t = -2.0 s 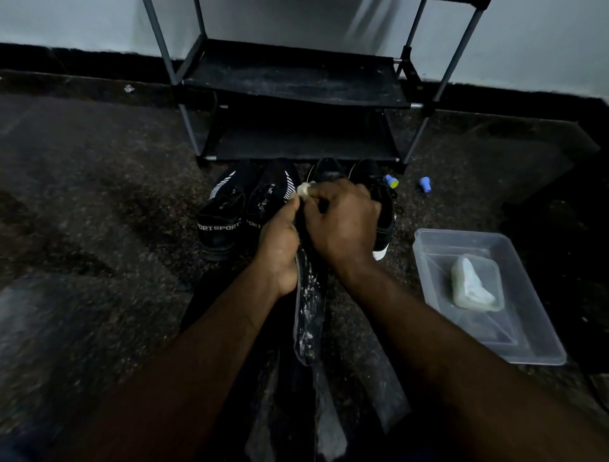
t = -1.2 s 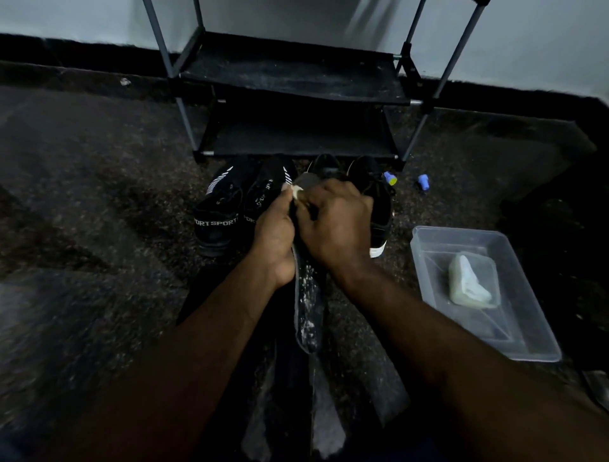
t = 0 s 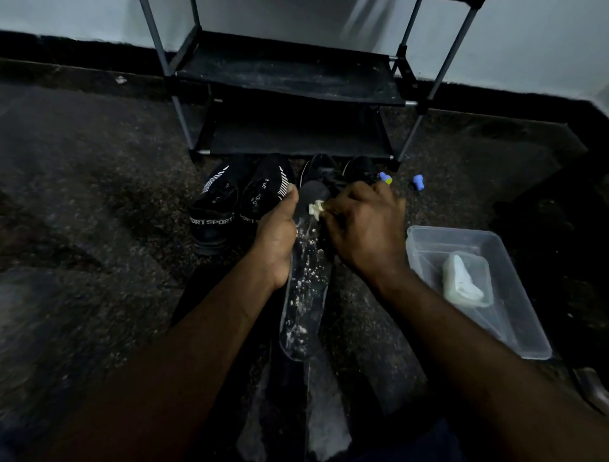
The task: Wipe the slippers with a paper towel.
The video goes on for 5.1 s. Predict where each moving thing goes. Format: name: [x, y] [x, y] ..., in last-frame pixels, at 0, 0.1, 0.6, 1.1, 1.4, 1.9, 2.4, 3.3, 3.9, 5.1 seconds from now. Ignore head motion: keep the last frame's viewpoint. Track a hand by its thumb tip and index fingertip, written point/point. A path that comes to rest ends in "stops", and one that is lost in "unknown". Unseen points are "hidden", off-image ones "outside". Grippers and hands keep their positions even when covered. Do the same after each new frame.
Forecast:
black shoe insole: [307, 267] [308, 267] [309, 268] [309, 271] [302, 262] [302, 261] [297, 257] [302, 263] [306, 263] [309, 241]
small crumpled paper towel: [317, 209] [322, 189] [321, 184] [321, 180] [311, 213] [305, 211] [294, 207] [298, 200] [315, 184] [338, 188]
left hand: [301, 185]/[324, 203] [306, 185]/[330, 201] [306, 188]/[334, 206] [308, 189]/[336, 206] [294, 184]/[320, 201] [291, 183]/[316, 199] [286, 180]/[309, 196] [294, 187]/[318, 200] [298, 186]/[321, 199] [304, 197]/[334, 213]
right hand: [328, 212]/[331, 208] [334, 191]/[336, 189] [336, 185]/[335, 184] [336, 183]/[336, 181] [325, 219]/[325, 215] [317, 213]/[318, 208] [303, 210]/[305, 204] [309, 206]/[311, 205] [324, 193]/[323, 192] [341, 191]/[337, 194]

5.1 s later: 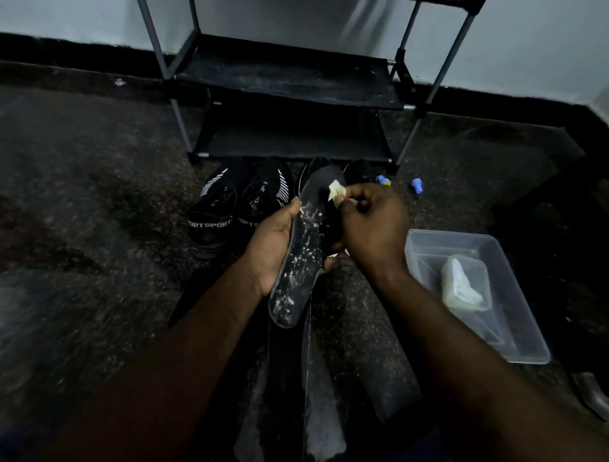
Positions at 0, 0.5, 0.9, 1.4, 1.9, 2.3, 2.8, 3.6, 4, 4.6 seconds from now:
black shoe insole: [307, 245] [299, 248] [305, 250] [307, 250] [305, 247] [301, 245] [300, 246] [309, 244] [308, 253] [300, 280]
small crumpled paper towel: [336, 191] [296, 229] [306, 206] [311, 185] [312, 187] [305, 200] [304, 211] [332, 166] [339, 189] [319, 197]
left hand: [302, 201]/[332, 217] [287, 188]/[325, 216] [293, 191]/[327, 215] [293, 192]/[331, 216] [287, 190]/[327, 211] [289, 184]/[323, 210] [294, 186]/[323, 215] [297, 186]/[340, 212] [303, 201]/[340, 220] [284, 186]/[335, 209]
right hand: [339, 195]/[336, 197] [301, 234]/[291, 224] [315, 213]/[310, 210] [320, 190]/[314, 190] [318, 193]/[314, 190] [311, 206]/[309, 209] [308, 216]/[303, 219] [337, 168]/[334, 166] [348, 186]/[343, 189] [329, 198]/[329, 197]

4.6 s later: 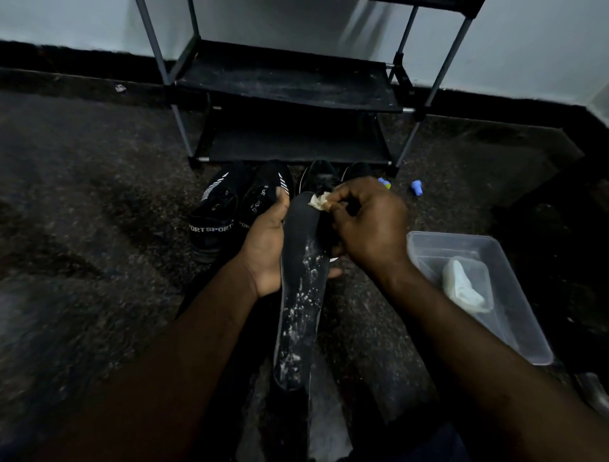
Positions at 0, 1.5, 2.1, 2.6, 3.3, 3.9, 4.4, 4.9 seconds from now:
black shoe insole: [303, 284] [299, 283] [303, 291] [305, 293] [302, 290] [307, 297] [293, 278] [303, 255]
small crumpled paper towel: [321, 201] [305, 228] [314, 240] [312, 241] [322, 205] [327, 211] [326, 240] [340, 223]
left hand: [285, 190]/[336, 213] [281, 188]/[324, 205] [291, 195]/[333, 214] [289, 195]/[329, 213] [294, 192]/[335, 214] [305, 196]/[340, 223] [277, 188]/[323, 205] [312, 206]/[345, 235]
right hand: [330, 201]/[330, 201] [323, 238]/[318, 230] [327, 249]/[323, 240] [326, 249]/[322, 241] [335, 215]/[334, 210] [337, 221]/[336, 215] [328, 241]/[328, 241] [342, 225]/[341, 227]

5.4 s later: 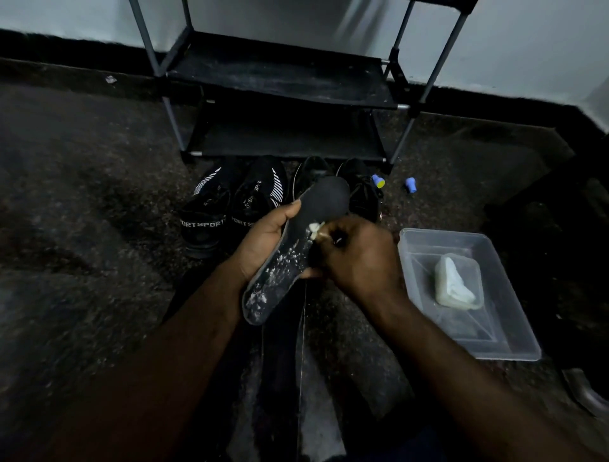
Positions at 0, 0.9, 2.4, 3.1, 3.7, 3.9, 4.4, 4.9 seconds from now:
black shoe insole: [294, 250] [301, 242] [310, 247] [308, 242] [306, 229] [320, 238] [311, 227] [316, 244]
small crumpled paper towel: [316, 231] [332, 193] [320, 201] [309, 209] [300, 207] [330, 193] [300, 213] [331, 193]
left hand: [305, 206]/[335, 217] [295, 202]/[326, 201] [296, 197]/[324, 206] [297, 194]/[321, 209] [289, 194]/[317, 203] [298, 197]/[323, 202] [291, 195]/[317, 205] [297, 198]/[319, 206]
right hand: [322, 232]/[320, 234] [337, 192]/[336, 197] [320, 206]/[318, 208] [311, 219]/[310, 219] [301, 223]/[297, 224] [336, 201]/[335, 203] [302, 235]/[301, 235] [336, 199]/[338, 193]

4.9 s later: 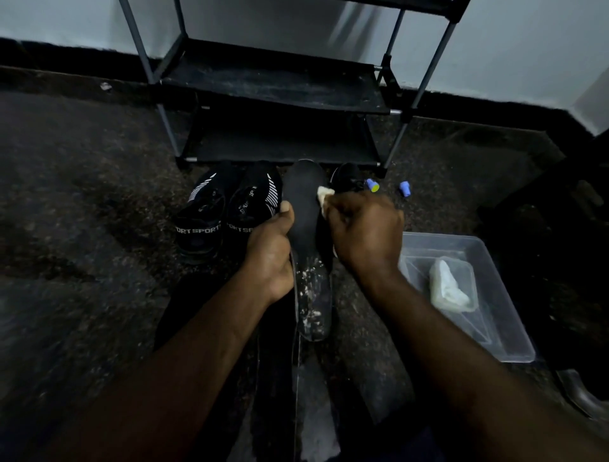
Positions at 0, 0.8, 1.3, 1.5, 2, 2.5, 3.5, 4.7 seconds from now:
black shoe insole: [310, 250] [296, 269] [292, 261] [290, 261] [310, 229] [314, 227] [319, 233] [315, 232]
small crumpled paper towel: [324, 198] [321, 209] [312, 258] [309, 261] [326, 235] [320, 251] [321, 241] [333, 212]
left hand: [291, 204]/[313, 211] [292, 203]/[320, 213] [282, 197]/[316, 205] [280, 196]/[313, 207] [298, 211]/[335, 228] [301, 212]/[341, 228] [309, 220]/[340, 234] [305, 214]/[332, 231]
right hand: [330, 204]/[331, 199] [330, 220]/[327, 218] [319, 263]/[318, 254] [308, 271]/[307, 257] [339, 250]/[327, 227] [330, 260]/[320, 248] [328, 249]/[319, 239] [340, 213]/[333, 208]

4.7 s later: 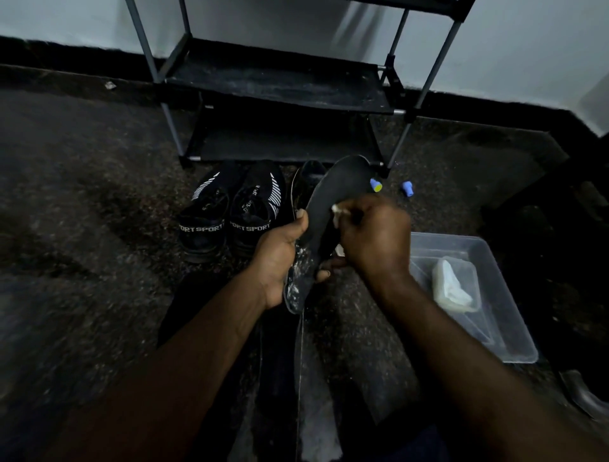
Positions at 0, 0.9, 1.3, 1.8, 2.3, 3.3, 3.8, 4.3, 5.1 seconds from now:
black shoe insole: [319, 231] [320, 228] [315, 239] [317, 230] [307, 223] [307, 215] [307, 219] [294, 218] [284, 206]
small crumpled paper towel: [337, 211] [315, 232] [318, 226] [300, 258] [291, 248] [304, 216] [293, 246] [277, 267] [274, 254]
left hand: [309, 213]/[336, 230] [310, 212]/[339, 233] [297, 210]/[337, 226] [292, 210]/[336, 234] [289, 207]/[330, 227] [289, 204]/[330, 216] [287, 206]/[329, 220] [271, 200]/[311, 214] [258, 192]/[307, 204]
right hand: [344, 212]/[336, 207] [320, 231]/[313, 224] [326, 221]/[319, 214] [305, 262]/[295, 251] [294, 254]/[284, 246] [308, 214]/[302, 213] [296, 244]/[292, 241] [282, 267]/[275, 264] [279, 253]/[272, 248]

